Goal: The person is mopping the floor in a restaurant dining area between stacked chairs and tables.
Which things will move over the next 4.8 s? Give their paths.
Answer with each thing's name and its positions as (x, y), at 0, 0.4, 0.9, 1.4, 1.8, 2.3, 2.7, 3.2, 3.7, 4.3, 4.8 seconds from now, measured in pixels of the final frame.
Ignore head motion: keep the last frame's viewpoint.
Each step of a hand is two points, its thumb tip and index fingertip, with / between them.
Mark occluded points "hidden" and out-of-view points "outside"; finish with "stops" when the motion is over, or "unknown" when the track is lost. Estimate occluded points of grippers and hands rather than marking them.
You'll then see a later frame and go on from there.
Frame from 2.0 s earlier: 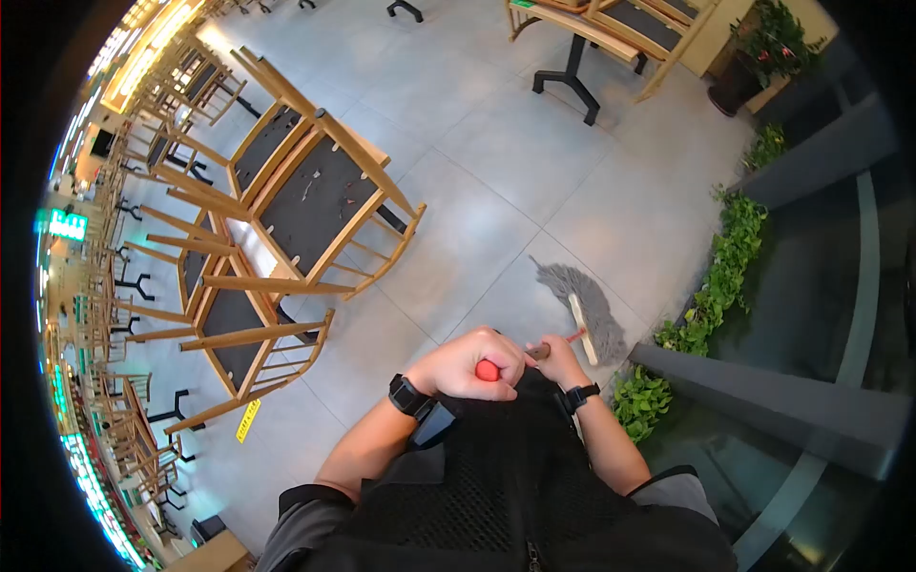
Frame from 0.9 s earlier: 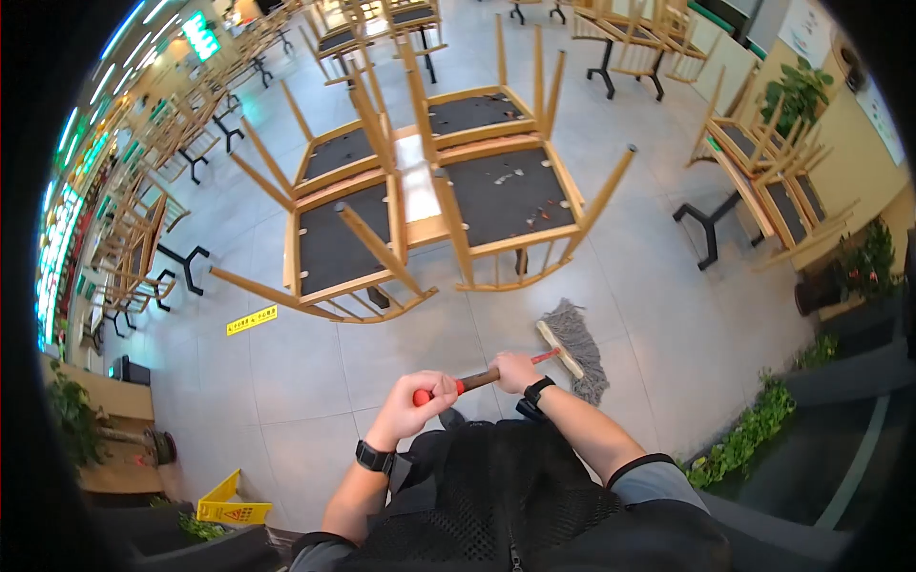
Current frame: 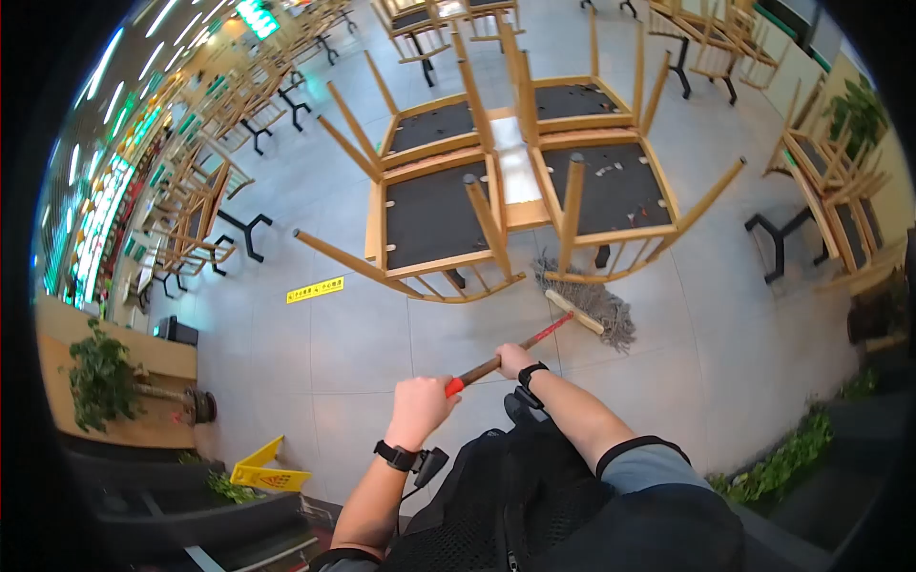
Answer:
gray string mop with red and brown handle: (545, 332) (613, 347) (673, 412) (658, 424) (572, 383) (424, 353) (437, 351) (542, 358) (616, 437) (549, 449) (416, 355)
left hand: (455, 389)/(447, 378) (532, 369)/(528, 359) (619, 372)/(625, 361) (595, 373)/(598, 359) (456, 397)/(452, 386) (356, 432)/(351, 423) (357, 430)/(353, 416) (435, 389)/(437, 374) (530, 406)/(548, 396) (445, 401)/(457, 396) (314, 394)/(317, 382)
right hand: (497, 358)/(496, 353) (560, 358)/(561, 352) (621, 387)/(626, 391) (597, 389)/(605, 392) (513, 386)/(516, 382) (417, 387)/(415, 384) (420, 390)/(421, 383) (501, 360)/(497, 355) (568, 403)/(572, 403) (507, 406)/(518, 401) (392, 372)/(391, 366)

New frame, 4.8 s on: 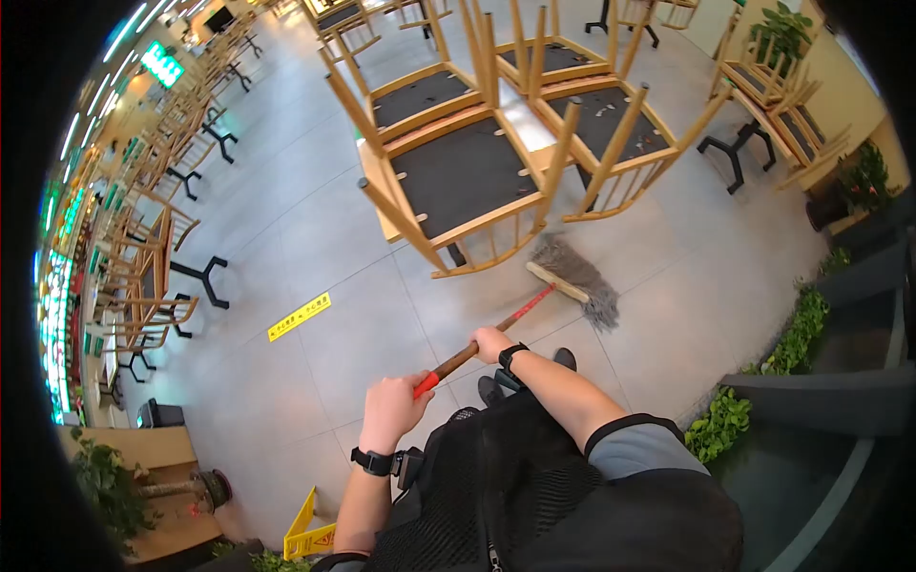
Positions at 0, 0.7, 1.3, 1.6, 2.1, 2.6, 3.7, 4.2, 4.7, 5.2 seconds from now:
gray string mop with red and brown handle: (524, 309) (575, 300) (672, 394) (667, 406) (565, 348) (419, 324) (532, 391) (508, 395) (370, 372) (308, 369)
left hand: (433, 390)/(431, 374) (487, 355)/(489, 337) (618, 360)/(630, 350) (617, 368)/(627, 360) (439, 360)/(446, 348) (307, 373)/(308, 361) (430, 368)/(435, 359) (392, 387)/(398, 378) (273, 388)/(276, 379) (235, 402)/(235, 402)
right hand: (476, 348)/(472, 342) (516, 326)/(511, 322) (610, 365)/(611, 363) (607, 374)/(608, 371) (498, 350)/(496, 348) (376, 354)/(380, 346) (484, 372)/(492, 369) (456, 384)/(463, 380) (345, 380)/(353, 368) (298, 397)/(305, 392)

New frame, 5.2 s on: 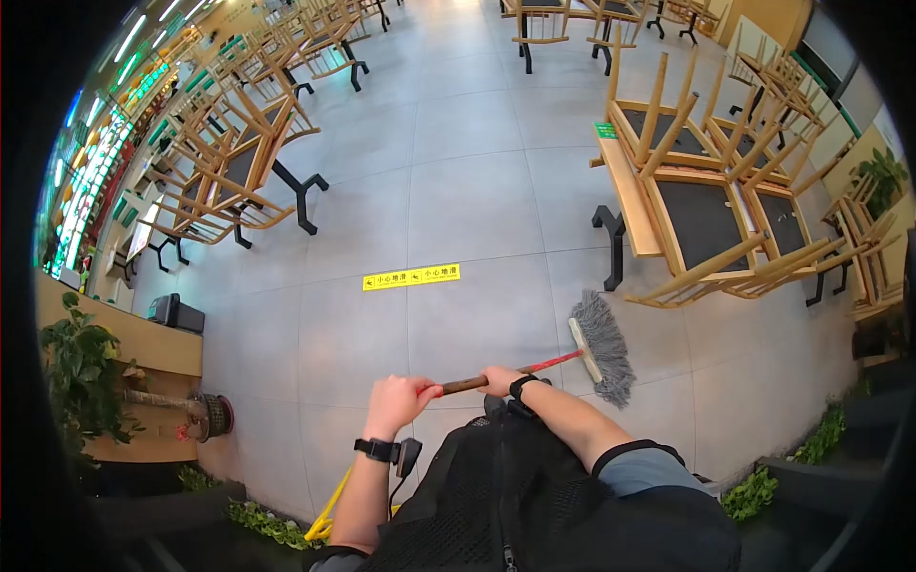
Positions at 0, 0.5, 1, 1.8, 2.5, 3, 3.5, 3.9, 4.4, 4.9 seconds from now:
gray string mop with red and brown handle: (547, 363) (621, 348) (679, 381) (556, 324) (564, 380) (537, 496) (448, 540) (437, 545) (494, 497) (502, 373)
left hand: (440, 386)/(432, 384) (561, 305)/(552, 305) (664, 323)/(658, 318) (457, 260)/(453, 255) (497, 297)/(498, 293) (512, 441)/(519, 438) (486, 497)/(493, 497) (487, 510)/(496, 507) (463, 400)/(478, 394) (404, 274)/(408, 271)
right hand: (478, 388)/(483, 382) (555, 332)/(558, 332) (625, 345)/(628, 347) (482, 301)/(491, 303) (519, 328)/(523, 325) (523, 440)/(528, 439) (471, 483)/(472, 486) (473, 487)/(472, 490) (485, 417)/(489, 417) (448, 310)/(459, 313)

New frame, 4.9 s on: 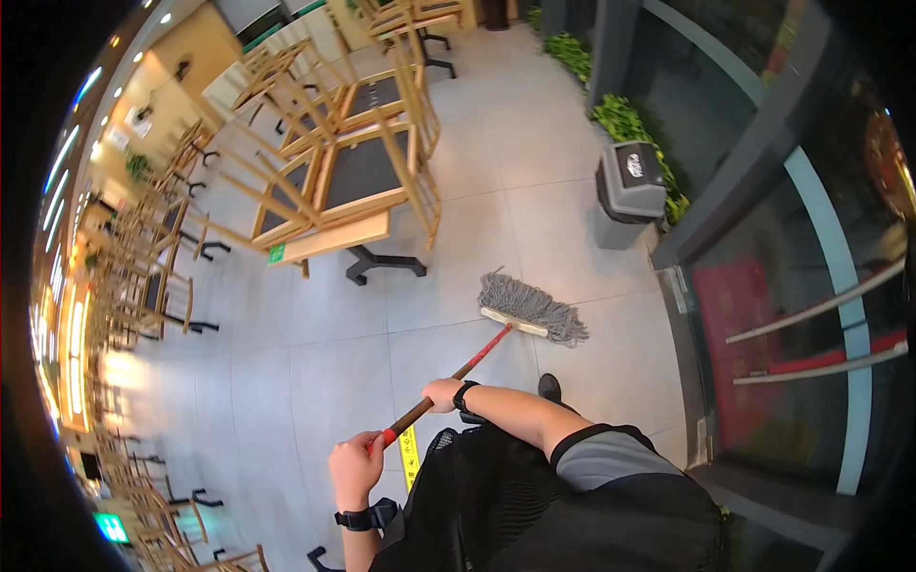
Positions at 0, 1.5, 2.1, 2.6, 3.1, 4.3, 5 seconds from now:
gray string mop with red and brown handle: (485, 349) (572, 371) (469, 434) (383, 445) (360, 433) (293, 375) (289, 433)
left hand: (380, 435)/(378, 433) (539, 367)/(536, 366) (416, 452)/(416, 449) (388, 565)/(382, 561) (384, 552)/(378, 546) (286, 449)/(286, 444) (279, 488)/(281, 485)
right hand: (429, 410)/(432, 401) (568, 382)/(577, 377) (485, 430)/(489, 419) (410, 507)/(403, 501) (402, 500)/(395, 494) (326, 415)/(317, 403) (320, 454)/(319, 450)

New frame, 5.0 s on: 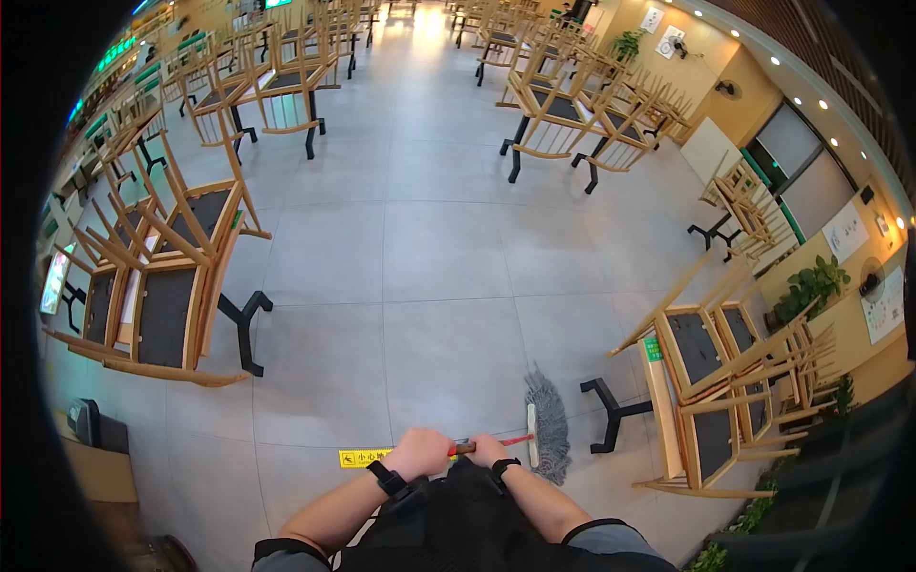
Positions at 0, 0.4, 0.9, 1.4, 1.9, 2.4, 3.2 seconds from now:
gray string mop with red and brown handle: (511, 440) (524, 419) (547, 365) (532, 334) (564, 310) (575, 275) (563, 261)
left hand: (446, 449)/(447, 444) (455, 409)/(434, 401) (472, 349)/(449, 348) (464, 361)/(440, 371) (504, 337)/(492, 334) (512, 271)/(503, 270) (502, 247)/(495, 248)
right hand: (467, 449)/(470, 444) (459, 421)/(465, 419) (472, 371)/(473, 370) (464, 373)/(460, 368) (507, 342)/(507, 336) (519, 287)/(519, 274) (504, 264)/(507, 264)

